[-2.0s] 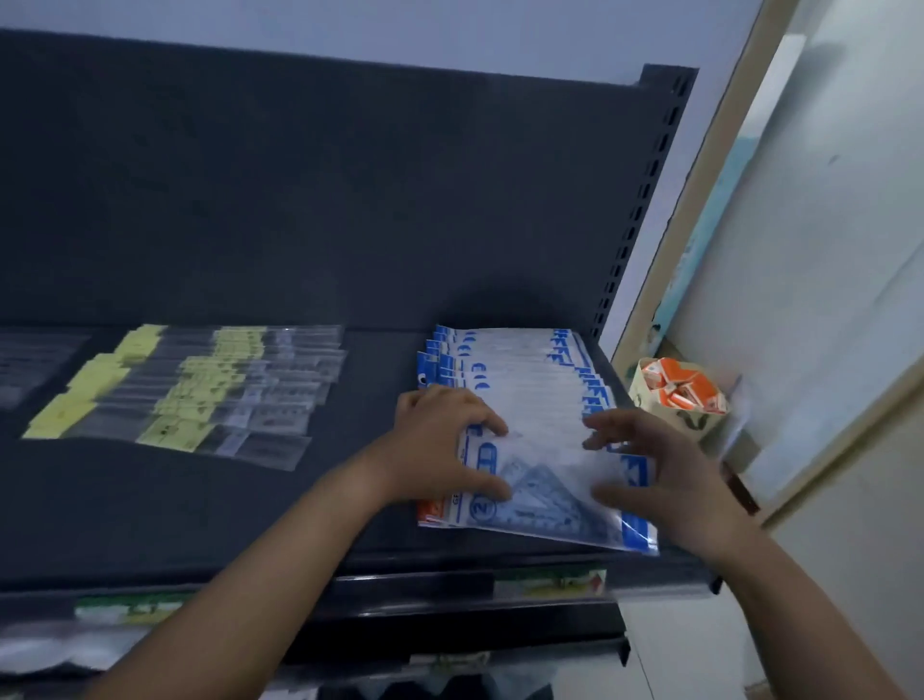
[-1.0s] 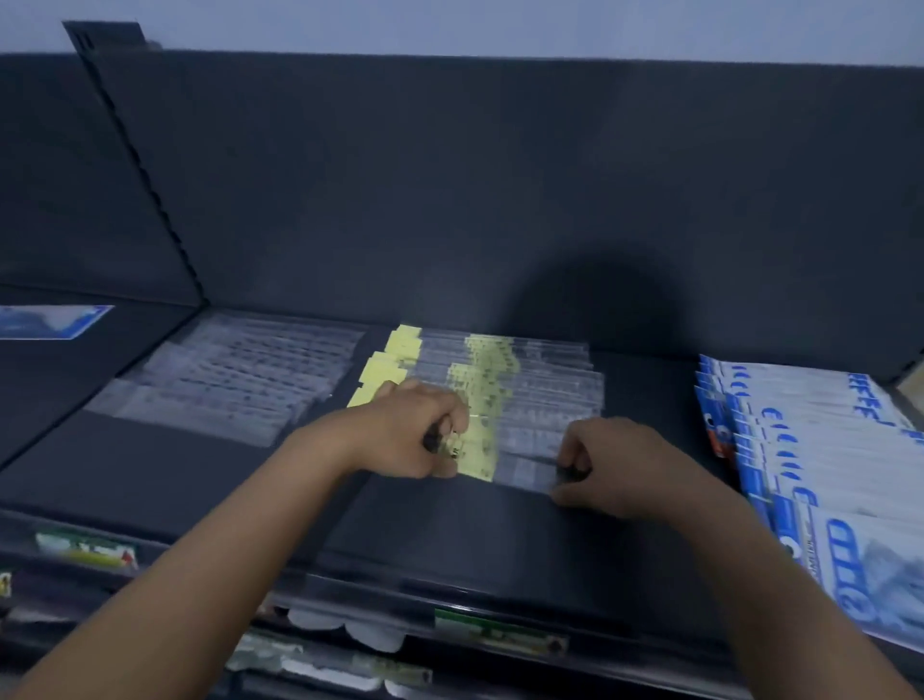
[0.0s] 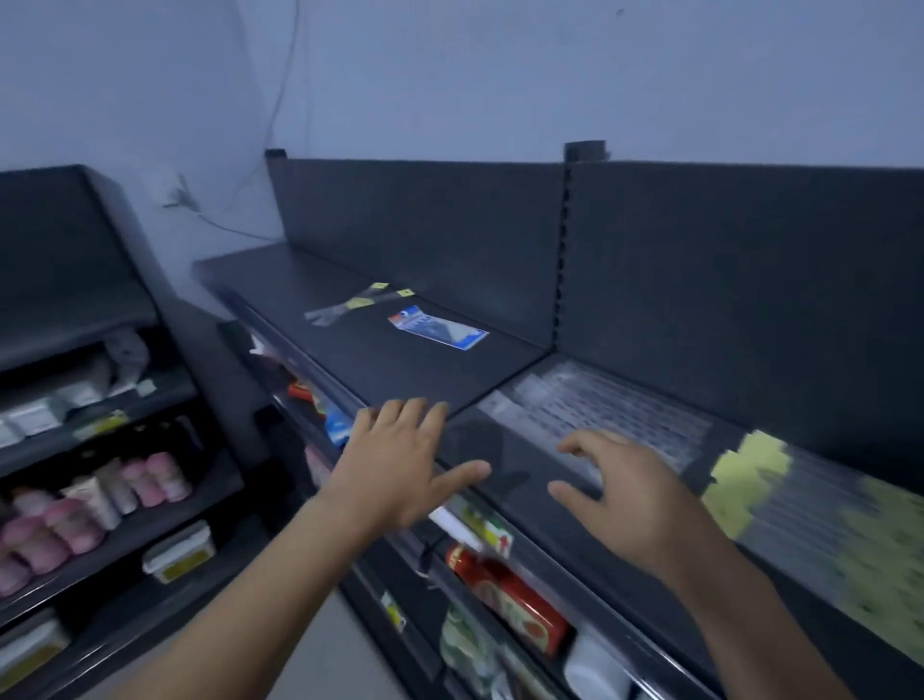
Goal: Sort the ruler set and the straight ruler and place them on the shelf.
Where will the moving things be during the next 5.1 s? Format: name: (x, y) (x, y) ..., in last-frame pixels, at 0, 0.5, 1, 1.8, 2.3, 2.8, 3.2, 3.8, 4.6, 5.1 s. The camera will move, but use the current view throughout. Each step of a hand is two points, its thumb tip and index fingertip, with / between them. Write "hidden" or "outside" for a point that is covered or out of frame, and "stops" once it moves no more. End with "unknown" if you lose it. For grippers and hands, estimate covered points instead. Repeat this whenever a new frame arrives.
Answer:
clear straight ruler with yellow label: (361, 303) (361, 303) (361, 303) (367, 304) (368, 301) (369, 284) (397, 305) (577, 365) (898, 543) (875, 623)
left hand: (488, 462)/(448, 394) (299, 382)/(283, 348) (337, 317)/(333, 297) (355, 300)/(384, 296) (359, 301)/(359, 294) (361, 280)/(359, 282) (388, 298)/(396, 299) (575, 370)/(578, 361) (869, 503)/(851, 506) (847, 598)/(851, 532)
right hand: (547, 472)/(549, 441) (347, 377)/(358, 348) (359, 315)/(365, 299) (356, 305)/(377, 300) (366, 309)/(375, 301) (383, 281)/(396, 271) (414, 294)/(438, 296) (524, 450)/(515, 451) outside outside

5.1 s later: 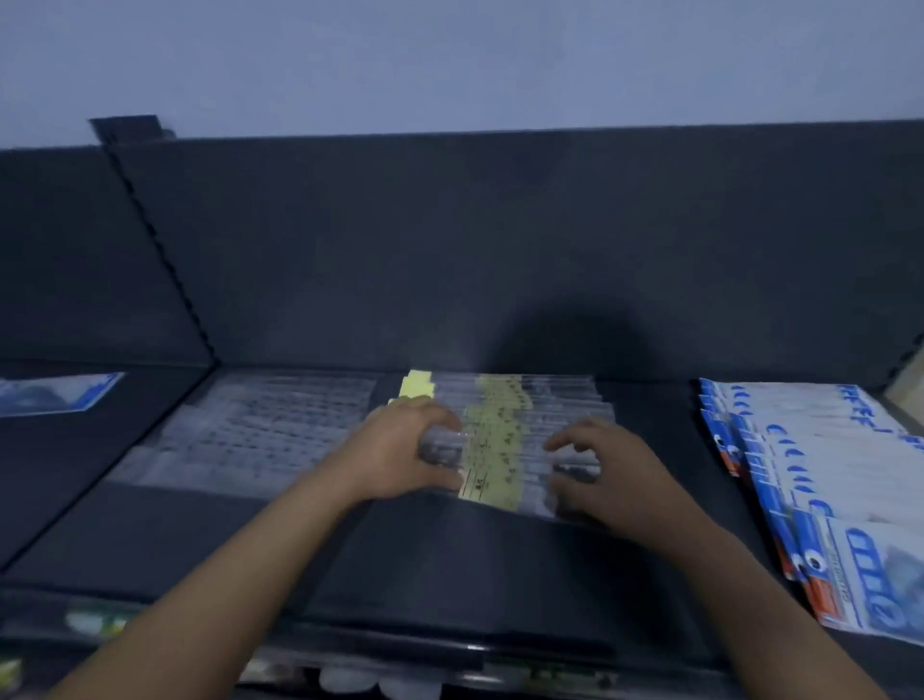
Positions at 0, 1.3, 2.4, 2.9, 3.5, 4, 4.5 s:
clear straight ruler with yellow label: outside outside outside outside (210, 466) (447, 415) (489, 437)
blue and white triangle ruler set pack: (43, 395) (43, 395) outside outside (322, 624) (539, 534) (648, 473)
left hand: (466, 482)/(463, 429) outside outside outside (203, 473)/(204, 475) (441, 421)/(443, 414) (500, 439)/(498, 427)
right hand: (544, 478)/(538, 455) outside outside outside (292, 593)/(355, 571) (530, 503)/(564, 483) (650, 451)/(663, 424)

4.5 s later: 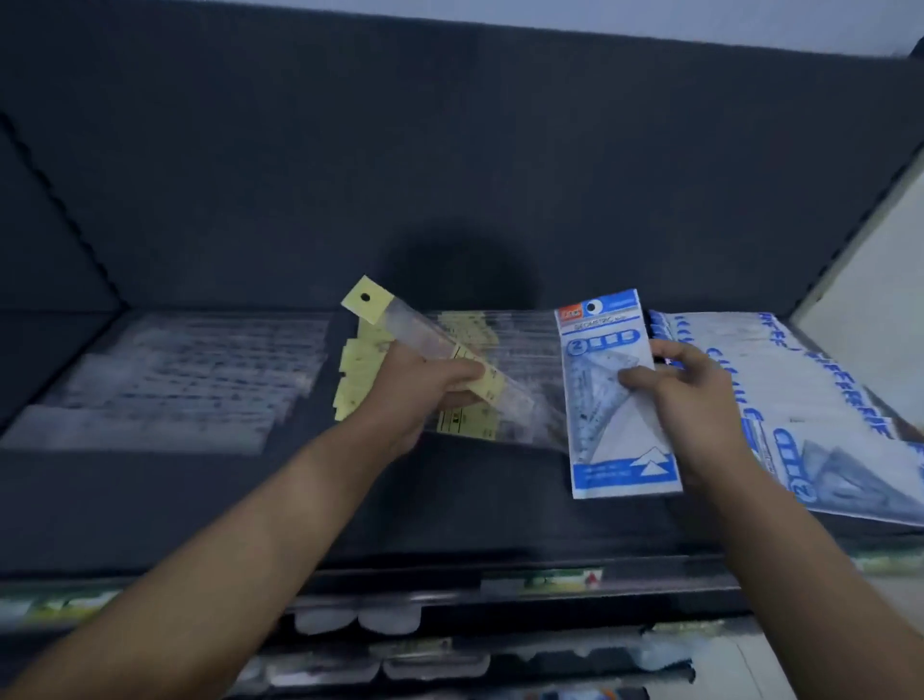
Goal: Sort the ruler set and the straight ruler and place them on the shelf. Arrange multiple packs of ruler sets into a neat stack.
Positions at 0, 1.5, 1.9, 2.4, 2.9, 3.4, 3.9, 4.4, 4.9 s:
blue and white triangle ruler set pack: (618, 394) (849, 476) (840, 491) (796, 454) (799, 447) (799, 447) hidden hidden hidden
bunch of clear plastic ruler packs: (180, 382) (180, 382) (180, 382) (180, 382) (180, 382) (180, 382) (180, 382) (180, 382) (205, 387)
left hand: (479, 371)/(475, 359) (814, 441)/(802, 415) (825, 481)/(796, 438) (786, 456)/(757, 398) (793, 407)/(729, 390) (458, 621)/(353, 553) outside (51, 442)/(35, 372) (114, 403)/(159, 303)
right hand: (622, 373)/(632, 347) (866, 461)/(863, 428) (874, 481)/(865, 446) (834, 448)/(815, 412) (850, 444)/(824, 370) (609, 558)/(567, 449) (175, 621)/(188, 514) (196, 412)/(227, 360) (173, 353)/(262, 319)

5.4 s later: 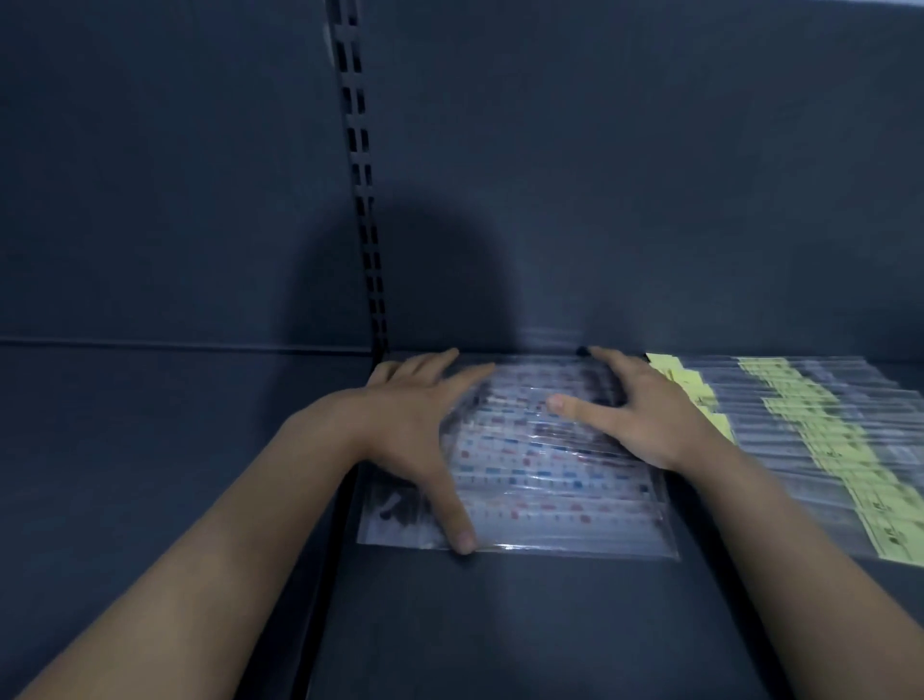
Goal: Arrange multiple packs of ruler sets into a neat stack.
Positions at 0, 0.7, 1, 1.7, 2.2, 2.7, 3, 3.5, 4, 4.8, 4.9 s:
bunch of clear plastic ruler packs: (520, 455) (518, 425) (511, 420) (514, 424) (517, 425) (529, 413) (522, 386) (525, 379) (514, 377) (535, 323) (549, 274)
left hand: (466, 546)/(499, 359) (486, 467)/(469, 358) (484, 460)/(465, 387) (483, 468)/(464, 418) (488, 477)/(483, 417) (468, 451)/(461, 405) (458, 413)/(454, 373) (474, 396)/(457, 345) (468, 413)/(461, 361) (507, 284)/(486, 239) (570, 290)/(533, 227)
right hand: (553, 402)/(581, 342) (574, 499)/(566, 369) (561, 476)/(576, 399) (563, 488)/(590, 428) (568, 493)/(589, 442) (605, 458)/(608, 417) (599, 437)/(590, 399) (584, 377)/(591, 346) (575, 356)/(584, 336) (523, 393)/(570, 392) (501, 363)/(518, 363)

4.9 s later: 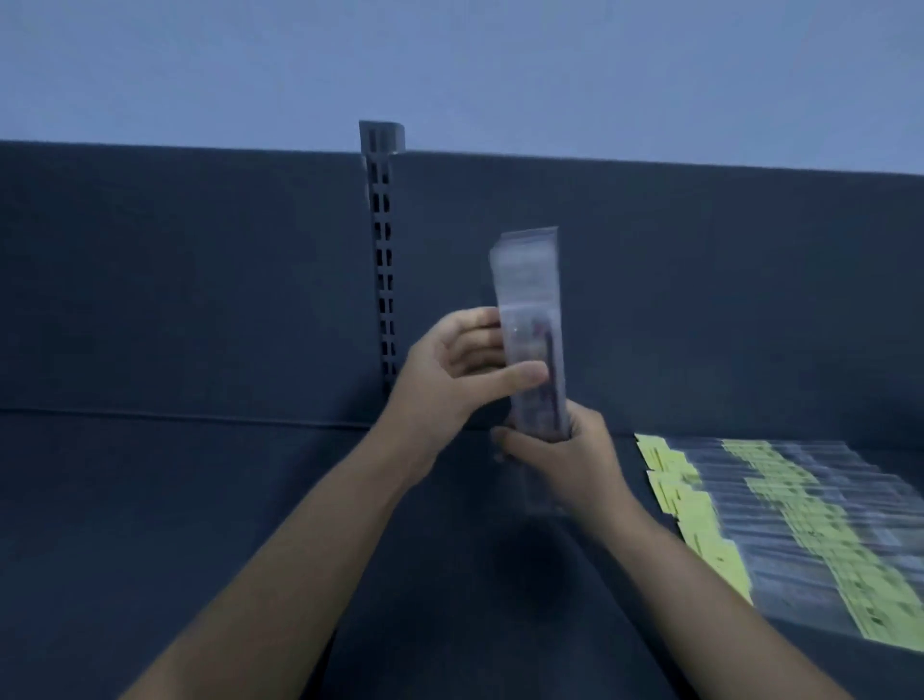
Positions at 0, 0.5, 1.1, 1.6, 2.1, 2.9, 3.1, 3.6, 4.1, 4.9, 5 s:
bunch of clear plastic ruler packs: (534, 361) (525, 379) (500, 383) (532, 380) (522, 452) (516, 470) (514, 471) (501, 457) stops
left hand: (541, 374)/(516, 324) (570, 417)/(548, 359) (536, 385)/(516, 375) (571, 430)/(533, 345) (522, 465)/(527, 422) (492, 498)/(495, 441) (482, 484)/(485, 433) (460, 476)/(449, 433) (471, 482)/(472, 426) (512, 471)/(495, 417) (514, 474)/(493, 419)
right hand: (493, 435)/(508, 436) (479, 464)/(476, 421) (504, 452)/(528, 432) (498, 427)/(495, 412) (568, 464)/(551, 455) (541, 510)/(540, 450) (537, 498)/(546, 457) (550, 497)/(551, 452) (546, 485)/(549, 422) (544, 442)/(541, 421) (538, 441)/(540, 423)

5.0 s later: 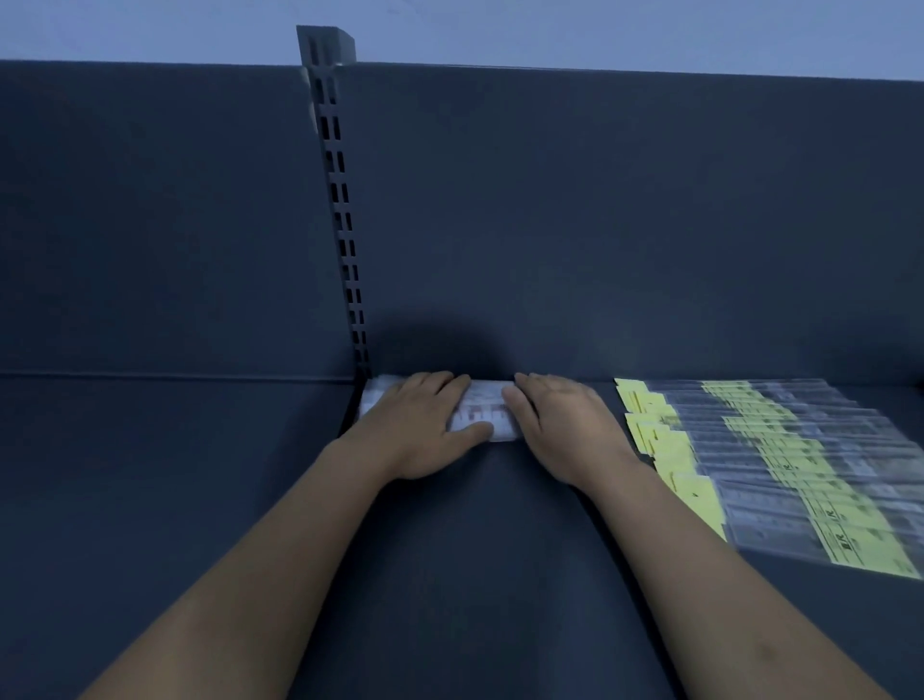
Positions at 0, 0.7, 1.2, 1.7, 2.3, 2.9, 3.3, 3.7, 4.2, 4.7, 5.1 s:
bunch of clear plastic ruler packs: (479, 408) (480, 417) (480, 447) (476, 454) (473, 476) (470, 481) (477, 493) (480, 501) stops
left hand: (488, 421)/(468, 368) (490, 447)/(461, 381) (481, 485)/(449, 413) (469, 427)/(438, 374) (468, 429)/(450, 378) (459, 430)/(429, 370) (480, 465)/(452, 377) (459, 570)/(443, 436) (401, 348)/(387, 354) (435, 414)/(439, 387) (437, 422)/(431, 378)
right hand: (513, 387)/(517, 370) (517, 414)/(526, 377) (512, 468)/(543, 407) (499, 419)/(520, 376) (489, 432)/(518, 383) (500, 434)/(520, 387) (497, 454)/(518, 398) (500, 510)/(526, 428) (580, 355)/(562, 376) (512, 436)/(529, 392) (523, 445)/(529, 393)

